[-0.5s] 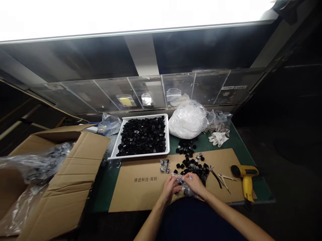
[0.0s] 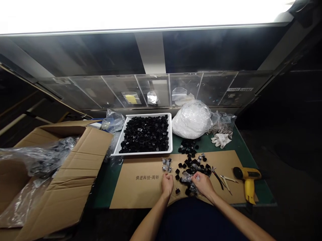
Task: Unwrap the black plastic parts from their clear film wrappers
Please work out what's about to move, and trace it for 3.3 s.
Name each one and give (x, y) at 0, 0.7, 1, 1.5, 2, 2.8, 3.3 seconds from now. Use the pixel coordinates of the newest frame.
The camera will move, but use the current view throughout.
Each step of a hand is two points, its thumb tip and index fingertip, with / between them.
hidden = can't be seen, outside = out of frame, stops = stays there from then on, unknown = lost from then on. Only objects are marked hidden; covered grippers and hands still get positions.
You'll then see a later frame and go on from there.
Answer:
bunch of clear film wrappers: (187, 178) (195, 181) (191, 190) (193, 190) (194, 187) (194, 181) (194, 192)
small black plastic part: (169, 170) (173, 170) (181, 178) (187, 180) (185, 180) (178, 190) (178, 190)
left hand: (172, 174)/(170, 173) (174, 169)/(173, 171) (180, 179)/(179, 175) (186, 182)/(184, 181) (182, 181)/(180, 182) unknown
right hand: (193, 176)/(195, 180) (201, 175)/(199, 175) (187, 178)/(185, 174) (190, 177)/(190, 180) (194, 176)/(194, 179) (197, 175)/(194, 173) (192, 182)/(192, 184)

